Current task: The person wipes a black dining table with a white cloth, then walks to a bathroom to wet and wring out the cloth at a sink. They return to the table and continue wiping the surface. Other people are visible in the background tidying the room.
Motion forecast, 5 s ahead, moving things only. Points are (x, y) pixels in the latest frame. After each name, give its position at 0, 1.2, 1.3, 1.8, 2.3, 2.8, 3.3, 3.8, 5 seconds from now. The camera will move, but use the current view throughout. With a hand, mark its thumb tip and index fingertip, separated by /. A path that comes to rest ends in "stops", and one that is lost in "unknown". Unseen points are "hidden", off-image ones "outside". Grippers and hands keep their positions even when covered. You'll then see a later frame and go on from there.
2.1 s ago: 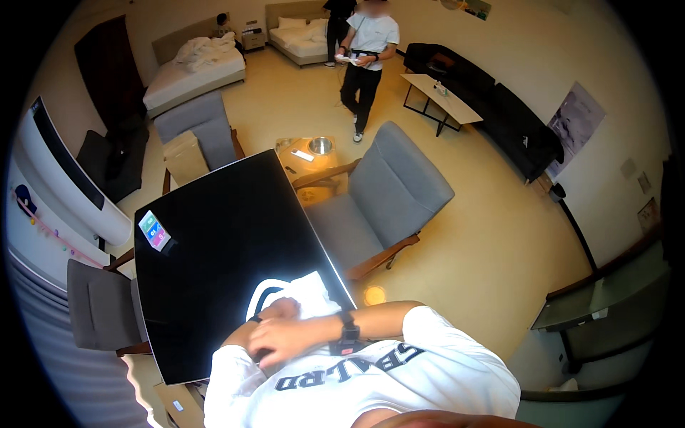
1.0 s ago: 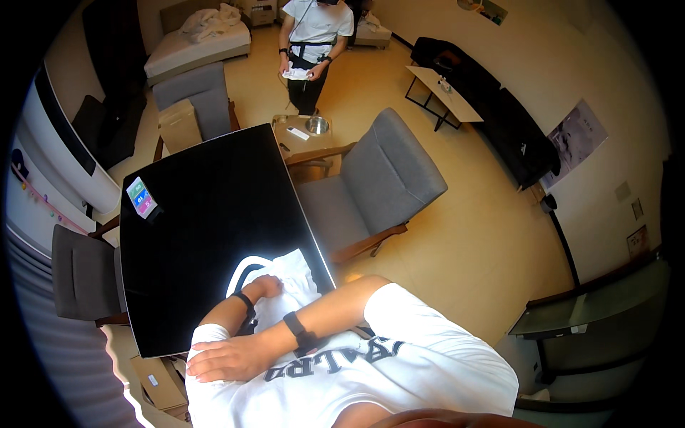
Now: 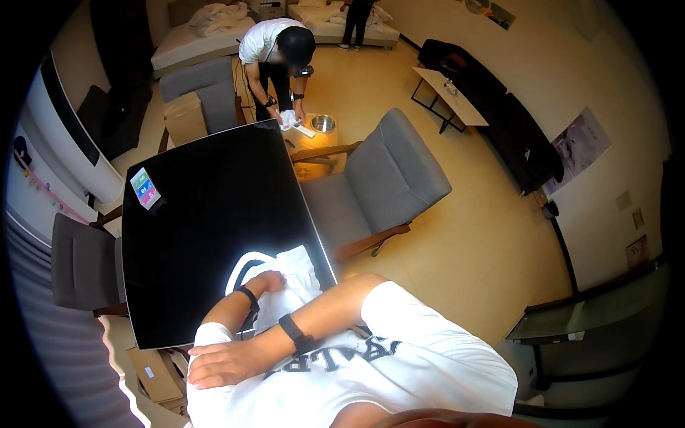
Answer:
left hand: (285, 281)/(280, 283) (283, 283)/(280, 284) (283, 283)/(279, 284) (287, 286)/(281, 286) (291, 308)/(286, 282) (295, 308)/(284, 277) (294, 306)/(287, 280) (281, 310)/(276, 282) (281, 309)/(278, 282)
right hand: (217, 383)/(202, 385) (224, 374)/(206, 381) (222, 373)/(205, 379) (247, 345)/(214, 346) (315, 299)/(311, 281) (316, 292)/(306, 283) (313, 292)/(310, 288) (323, 289)/(315, 286) (323, 287)/(318, 283)

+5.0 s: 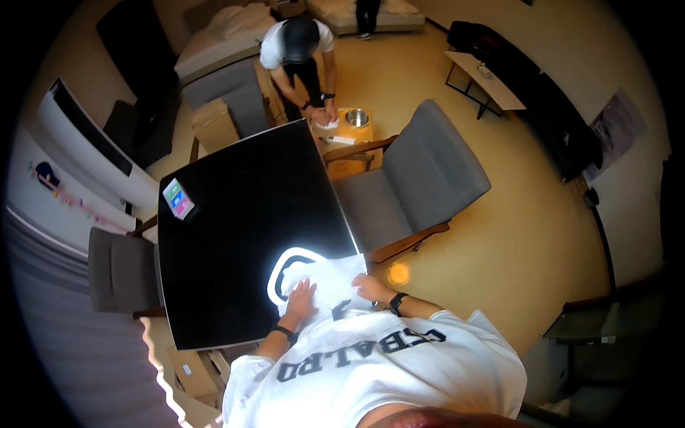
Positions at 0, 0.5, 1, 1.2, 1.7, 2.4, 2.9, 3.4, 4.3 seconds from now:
white cloth: (330, 282) (328, 285) (329, 285) (329, 282) (329, 283) (330, 282) (330, 284) (318, 285) (291, 276)
right hand: (359, 289)/(354, 286) (358, 290)/(353, 286) (360, 290)/(354, 286) (359, 289)/(354, 285) (359, 290)/(354, 286) (359, 290)/(354, 286) (354, 288)/(353, 284) (334, 285)/(332, 281) (290, 279)/(292, 277)

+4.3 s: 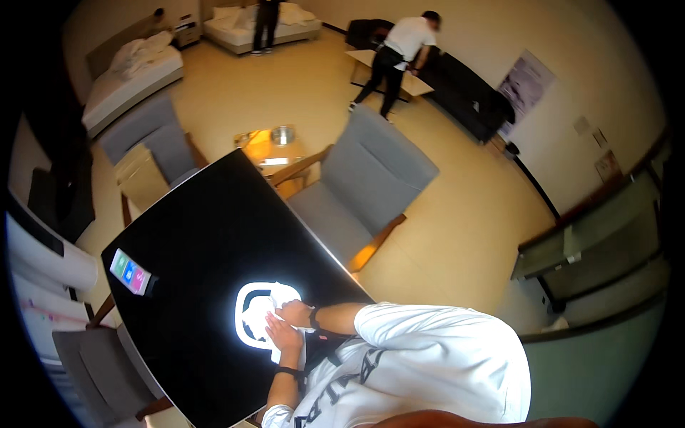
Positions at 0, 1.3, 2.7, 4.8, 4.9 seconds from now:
white cloth: (280, 312) (334, 312) (214, 398) (311, 304) (298, 312)
left hand: (295, 328)/(276, 315) (338, 330)/(329, 315) (230, 406)/(211, 398) (306, 328)/(304, 311) (299, 332)/(294, 316)
right hand: (283, 316)/(283, 313) (338, 317)/(336, 317) (225, 393)/(224, 389) (317, 310)/(316, 308) (309, 313)/(307, 310)

